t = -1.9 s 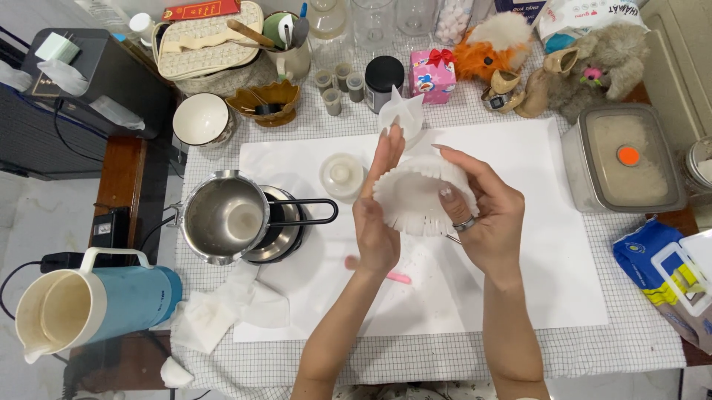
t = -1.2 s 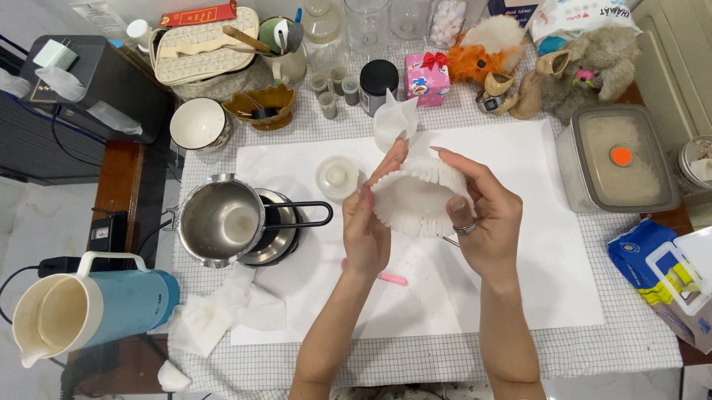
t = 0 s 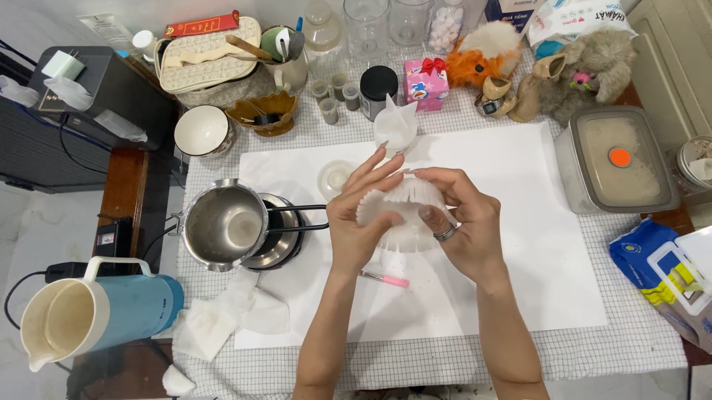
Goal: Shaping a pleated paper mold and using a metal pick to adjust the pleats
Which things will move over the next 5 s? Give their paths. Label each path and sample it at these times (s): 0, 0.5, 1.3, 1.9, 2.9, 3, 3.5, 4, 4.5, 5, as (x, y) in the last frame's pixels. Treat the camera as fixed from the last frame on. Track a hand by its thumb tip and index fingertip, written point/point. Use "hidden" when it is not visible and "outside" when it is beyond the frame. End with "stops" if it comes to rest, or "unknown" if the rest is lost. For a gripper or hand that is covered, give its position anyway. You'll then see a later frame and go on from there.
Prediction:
left hand: (402, 220)/(402, 174) (409, 221)/(409, 183) (409, 205)/(397, 173) (386, 192)/(393, 181) (375, 185)/(396, 180) (368, 182)/(393, 174) (414, 212)/(403, 187) (400, 193)/(403, 192) (372, 186)/(372, 170) (380, 184)/(391, 175)
right hand: (422, 204)/(421, 175) (425, 206)/(429, 180) (432, 203)/(414, 160) (431, 210)/(416, 182) (437, 195)/(418, 178) (440, 193)/(420, 175) (434, 206)/(427, 182) (432, 207)/(430, 182) (418, 231)/(417, 160) (432, 201)/(422, 157)

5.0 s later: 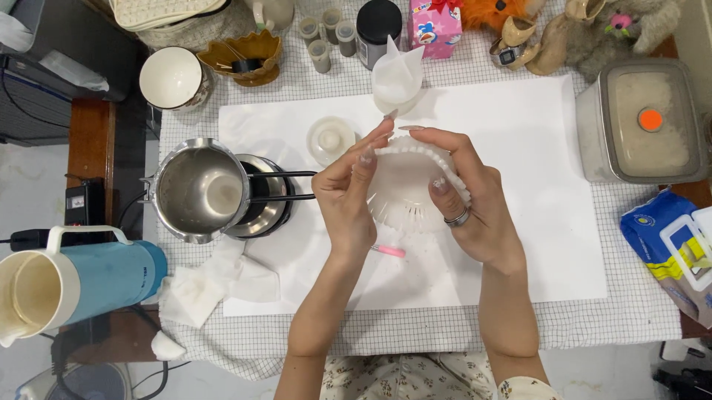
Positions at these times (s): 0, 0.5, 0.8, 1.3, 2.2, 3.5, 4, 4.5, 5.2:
white pleated paper mold: (412, 184) (411, 191) (413, 191) (418, 197) (408, 173) (415, 204) (443, 177) (439, 180) (419, 187)
left hand: (377, 154)/(390, 143) (399, 166)/(399, 146) (384, 151)/(398, 141) (403, 164)/(407, 160) (359, 151)/(374, 114) (411, 159)/(422, 159) (411, 161)/(417, 125) (400, 166)/(412, 130) (389, 170)/(400, 137)
right hand: (439, 179)/(429, 122) (431, 186)/(419, 144) (439, 185)/(433, 146) (438, 191)/(434, 146) (421, 187)/(426, 120) (442, 185)/(439, 141) (459, 147)/(454, 130) (493, 137)/(453, 131) (464, 171)/(460, 139)

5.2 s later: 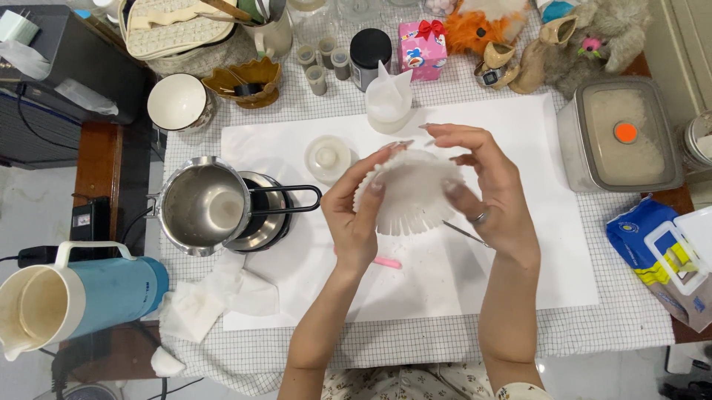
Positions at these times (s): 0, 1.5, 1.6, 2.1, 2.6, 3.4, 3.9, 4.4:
white pleated paper mold: (409, 193) (356, 175) (356, 173) (367, 169) (446, 177) (408, 172) (403, 166) (391, 178)
short thin metal pick: (459, 230) (438, 217) (436, 218) (454, 215) (468, 179) (493, 113) (510, 215) (562, 216)
left hand: (381, 178)/(391, 149) (310, 183)/(338, 143) (322, 193)/(343, 147) (353, 214)/(357, 158) (421, 196)/(428, 164) (402, 181)/(409, 180) (388, 180)/(402, 150) (392, 202)/(400, 164)
right hand: (449, 177)/(445, 149) (420, 213)/(427, 204) (423, 213)/(423, 206) (436, 192)/(432, 175) (455, 163)/(437, 151) (465, 158)/(455, 145) (534, 231)/(525, 210) (600, 205)/(566, 190)

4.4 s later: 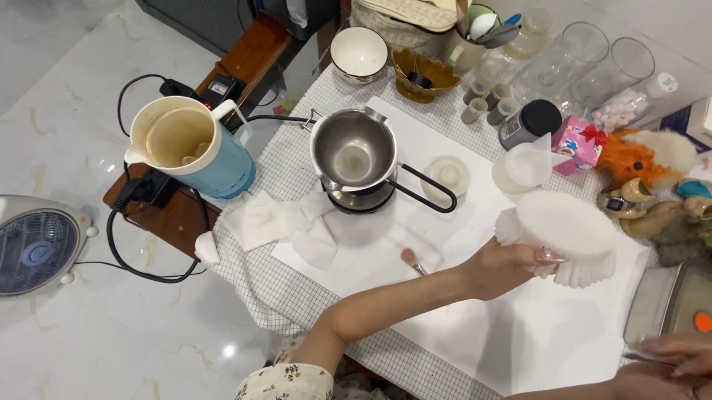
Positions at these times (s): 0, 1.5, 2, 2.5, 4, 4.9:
white pleated paper mold: (558, 236) (512, 341) hidden hidden (609, 286) (557, 293)
short thin metal pick: (651, 359) (529, 239) stops
long metal pick with flat blade tip: hidden hidden hidden (332, 50) outside outside
left hand: (547, 255)/(574, 230) (309, 5)/(311, 31) (330, 71)/(316, 69) (327, 69)/(325, 81) (584, 274)/(599, 231) (503, 244)/(595, 257)
right hand: outside/(675, 340) (514, 356)/(516, 340) unknown

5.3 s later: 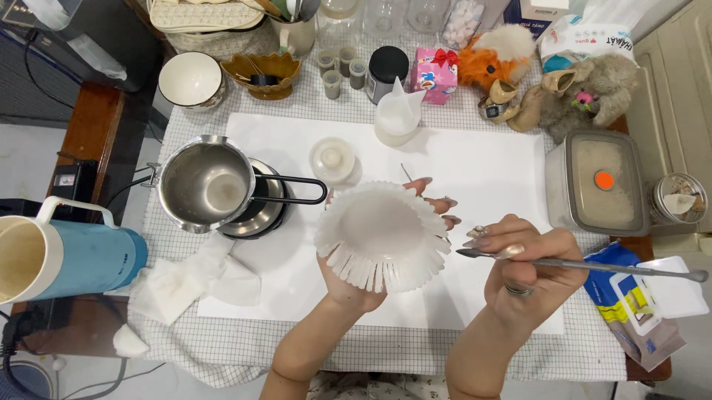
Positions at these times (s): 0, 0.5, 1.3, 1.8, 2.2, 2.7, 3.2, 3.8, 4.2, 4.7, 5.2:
white pleated paper mold: (382, 236) (389, 224) (411, 217) (468, 199) (415, 219) (396, 229) (386, 236) (383, 235) (377, 243) (373, 240) (362, 209)
long metal pick with flat blade tip: (581, 264) (564, 269) (499, 279) (510, 251) (483, 280) (580, 310) (521, 335) (517, 324) (498, 326) (499, 329) (519, 291)
left hand: (332, 211)/(424, 186) (329, 229)/(380, 162) (404, 208)/(398, 205) (434, 247)/(384, 234) (425, 246)/(439, 229) (398, 267)/(409, 273) (394, 291)/(396, 275) (392, 301)/(380, 267) (396, 306)/(369, 265) (399, 283)/(413, 264) (413, 232)/(420, 220)
right hand: (518, 274)/(512, 257) (490, 253)/(484, 238) (465, 287)/(460, 206) (501, 201)/(498, 188) (462, 243)/(450, 224) (565, 342)/(529, 296) (534, 340)/(505, 317) (485, 315)/(471, 295) (470, 307)/(453, 294) (458, 312)/(445, 294) (446, 260)/(433, 247)

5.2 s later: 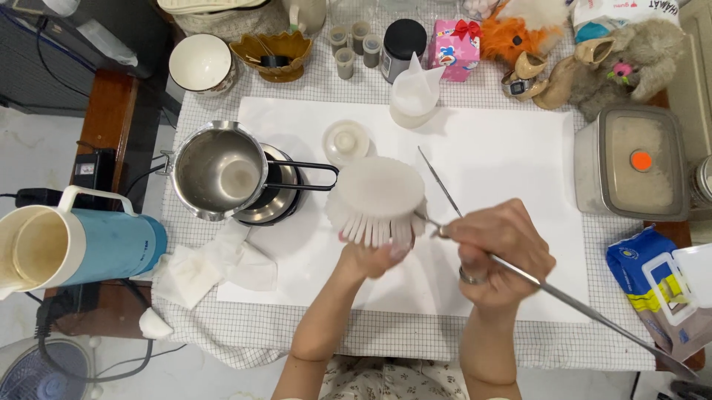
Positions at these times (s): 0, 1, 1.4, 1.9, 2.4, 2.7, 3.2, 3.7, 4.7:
white pleated paper mold: (377, 198) (394, 222) (387, 218) (387, 222) (393, 209) (395, 220) (386, 223) (366, 211) (364, 227)
long metal pick with flat blade tip: (551, 290) (525, 336) (513, 338) (504, 338) (541, 338) (516, 338) (501, 339) (502, 319) (459, 227)
left hand: (431, 222)/(439, 208) (411, 258)/(410, 272) (403, 261)/(413, 274) (411, 270)/(424, 267) (400, 262)/(420, 251) (404, 289)/(429, 264) (414, 268)/(417, 265) (374, 228)/(388, 236) (383, 268)/(401, 243)
right hand: (468, 256)/(454, 240) (496, 320)/(479, 295) (477, 318)/(463, 293) (474, 324)/(462, 301) (524, 341)/(510, 308) (498, 341)/(484, 309) (486, 328)/(467, 301) (468, 292)/(453, 277) (416, 225)/(389, 210)

